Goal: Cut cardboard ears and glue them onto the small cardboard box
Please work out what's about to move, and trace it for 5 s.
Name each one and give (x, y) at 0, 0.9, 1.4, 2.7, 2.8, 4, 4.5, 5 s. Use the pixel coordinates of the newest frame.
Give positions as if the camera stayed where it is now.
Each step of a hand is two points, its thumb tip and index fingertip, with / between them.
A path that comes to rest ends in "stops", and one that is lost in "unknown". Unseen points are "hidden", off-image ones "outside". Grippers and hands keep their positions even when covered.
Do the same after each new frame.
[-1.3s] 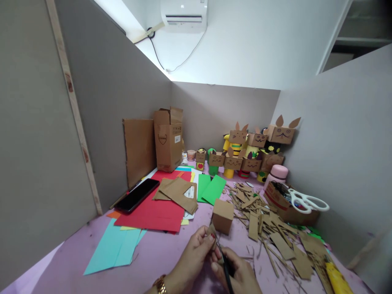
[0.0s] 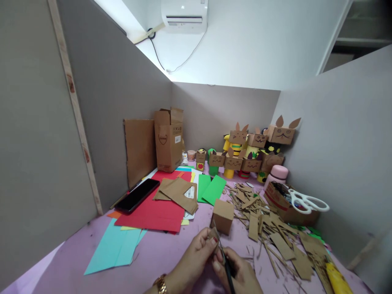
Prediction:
black-handled scissors: (225, 260) (226, 259) (227, 258) (234, 251) (233, 250) (225, 258) stops
small leaf-shaped cardboard ear: (213, 235) (214, 238) (215, 240) (221, 247) (223, 249) (214, 241) (215, 241) (215, 244)
left hand: (219, 237)/(217, 247) (221, 241)/(219, 250) (221, 241)/(219, 251) (222, 242)/(227, 252) (225, 249)/(223, 252) (218, 238)/(213, 242) (217, 237)/(213, 242) (219, 242)/(214, 247)
right hand: (211, 268)/(218, 268) (213, 267)/(219, 269) (213, 265)/(218, 269) (220, 250)/(222, 253) (217, 252)/(222, 252) (212, 266)/(218, 269) stops

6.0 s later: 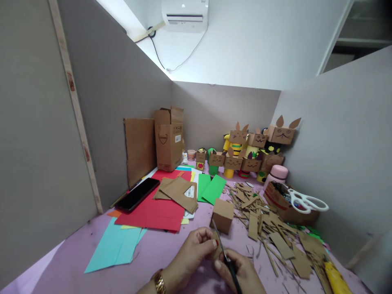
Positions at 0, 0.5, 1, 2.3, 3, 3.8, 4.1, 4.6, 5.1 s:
small leaf-shaped cardboard ear: (217, 245) (208, 230) (210, 234) (211, 236) (212, 238) (213, 240) stops
left hand: (220, 242)/(216, 246) (212, 227)/(208, 233) (214, 231)/(208, 236) (216, 233)/(210, 238) (217, 236)/(211, 239) (218, 240)/(213, 241) stops

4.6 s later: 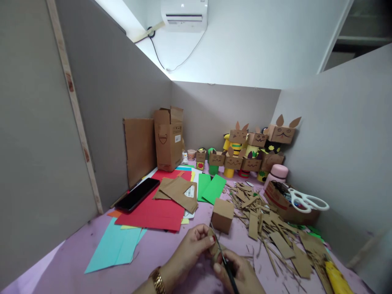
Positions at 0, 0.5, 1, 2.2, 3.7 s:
black-handled scissors: (224, 260) (223, 260) (223, 258) (231, 247) (253, 237)
small leaf-shaped cardboard ear: (213, 241) (212, 241) (212, 242) (221, 248) (240, 229)
right hand: (212, 268)/(219, 273) (212, 267)/(219, 274) (214, 261)/(217, 268) (220, 246)/(218, 250) (244, 239)/(245, 228)

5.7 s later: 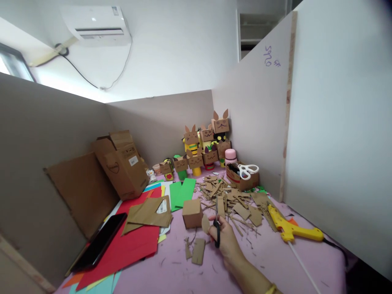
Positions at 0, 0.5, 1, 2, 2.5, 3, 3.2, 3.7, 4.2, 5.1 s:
black-handled scissors: (217, 225) (219, 224) (218, 225) (206, 235) (207, 233) (224, 213) (215, 222) (203, 237) (203, 239) (212, 229)
small leaf-shaped cardboard ear: (206, 225) (207, 225) (208, 227) (191, 239) (193, 241) (174, 229) (167, 225) (190, 246) (192, 254) (199, 246)
right hand: (211, 232)/(210, 220) (212, 231)/(212, 220) (211, 231)/(212, 222) (196, 244)/(199, 234) (196, 239)/(202, 230) (217, 211)/(222, 207) (207, 220)/(208, 220) (191, 248)/(197, 237) (192, 252)/(198, 240) (200, 236)/(205, 229)

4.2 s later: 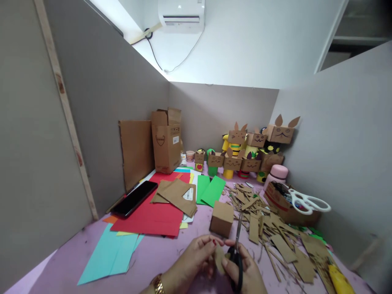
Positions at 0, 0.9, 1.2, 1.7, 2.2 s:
black-handled scissors: (236, 251) (247, 244) (240, 247) (243, 247) (234, 251)
small leaf-shaped cardboard ear: (219, 258) (226, 253) (224, 249) (218, 247) (214, 246)
left hand: (216, 235)/(220, 246) (225, 262)/(218, 259) (226, 255)/(216, 255) (223, 247)/(215, 249) (226, 252)/(216, 252)
right hand: (222, 257)/(226, 246) (233, 245)/(235, 238) (226, 251)/(230, 240) (226, 251)/(230, 241) (216, 255)/(226, 242)

